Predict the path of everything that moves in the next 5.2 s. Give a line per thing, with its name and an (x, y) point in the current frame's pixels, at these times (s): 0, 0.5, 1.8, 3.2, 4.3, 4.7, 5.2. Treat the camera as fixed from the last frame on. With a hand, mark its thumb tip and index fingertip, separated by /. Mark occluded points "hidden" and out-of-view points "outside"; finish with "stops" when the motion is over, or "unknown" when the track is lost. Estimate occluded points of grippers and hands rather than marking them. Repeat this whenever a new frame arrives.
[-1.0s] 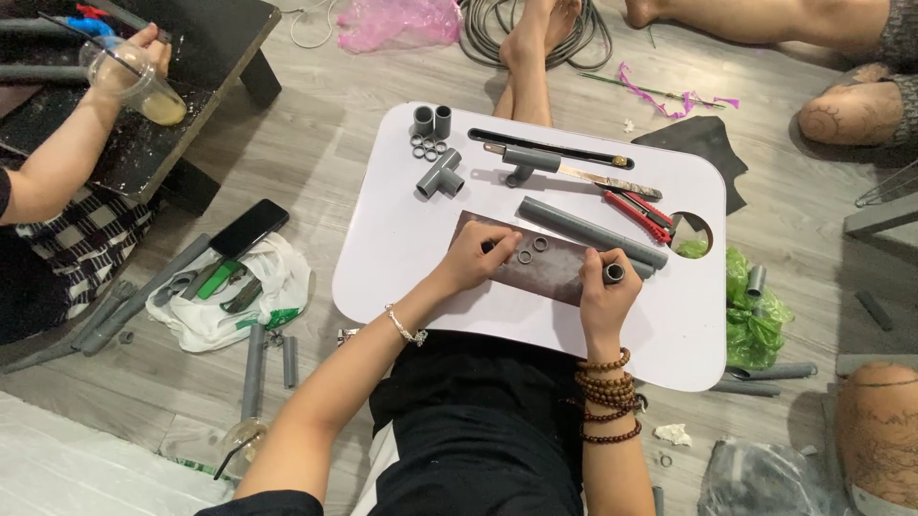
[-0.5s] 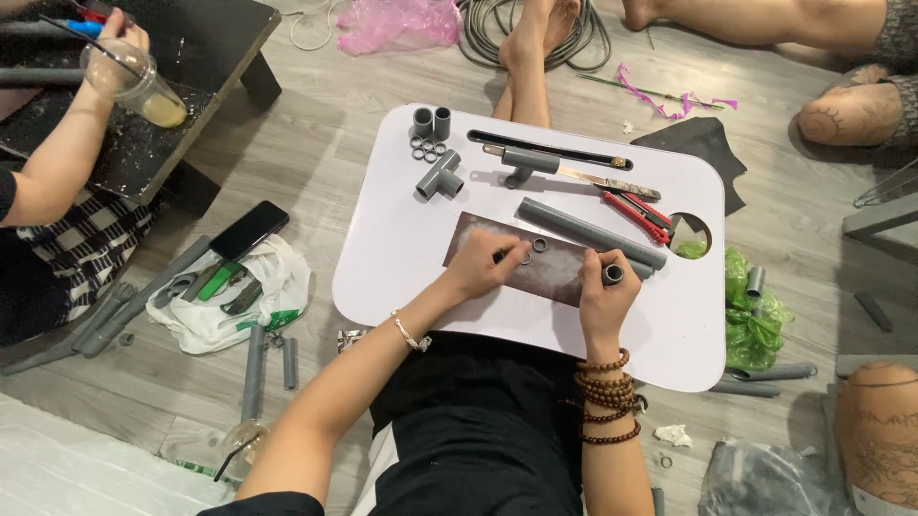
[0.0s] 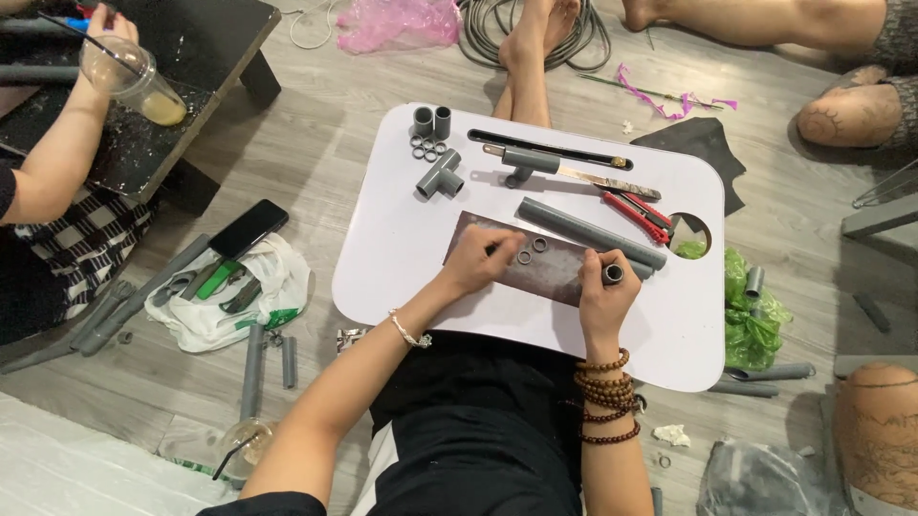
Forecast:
short gray PVC pipe: (492, 248) (502, 261) (507, 237) (494, 237) (495, 240) (524, 235) (477, 222)
left hand: (523, 235)/(502, 267) (527, 242)/(506, 271) (539, 220)/(529, 262) (526, 217)/(513, 259) (525, 225)/(511, 263) (546, 223)/(521, 255) (504, 203)/(501, 245)

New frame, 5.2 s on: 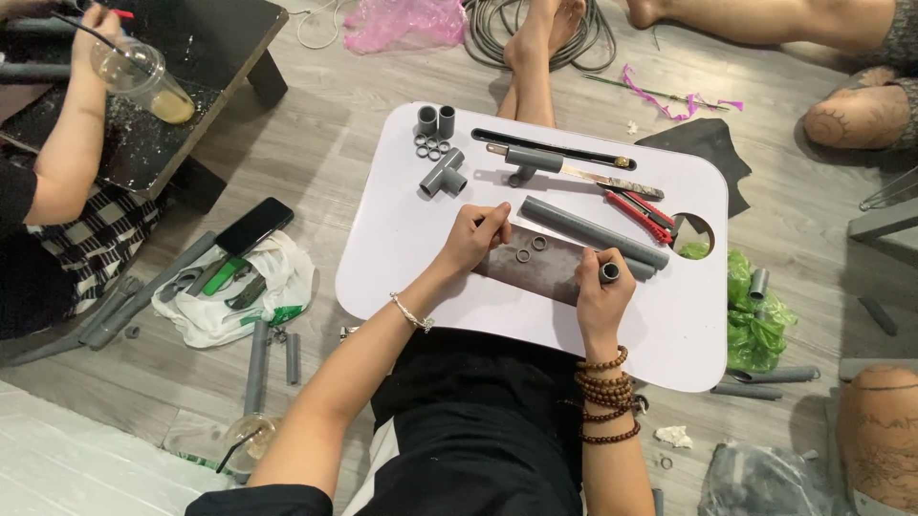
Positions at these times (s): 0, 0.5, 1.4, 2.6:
short gray PVC pipe: (480, 222) (500, 224) hidden (519, 257)
short gray PVC pipe: (608, 272) (608, 273) (580, 263) (587, 246)
left hand: (508, 203)/(504, 245) (529, 210)/(516, 251) (534, 239)/(526, 199) (588, 435)/(590, 344)
right hand: (590, 248)/(581, 274) (589, 248)/(580, 275) (560, 264)/(578, 237) (621, 338)/(584, 263)

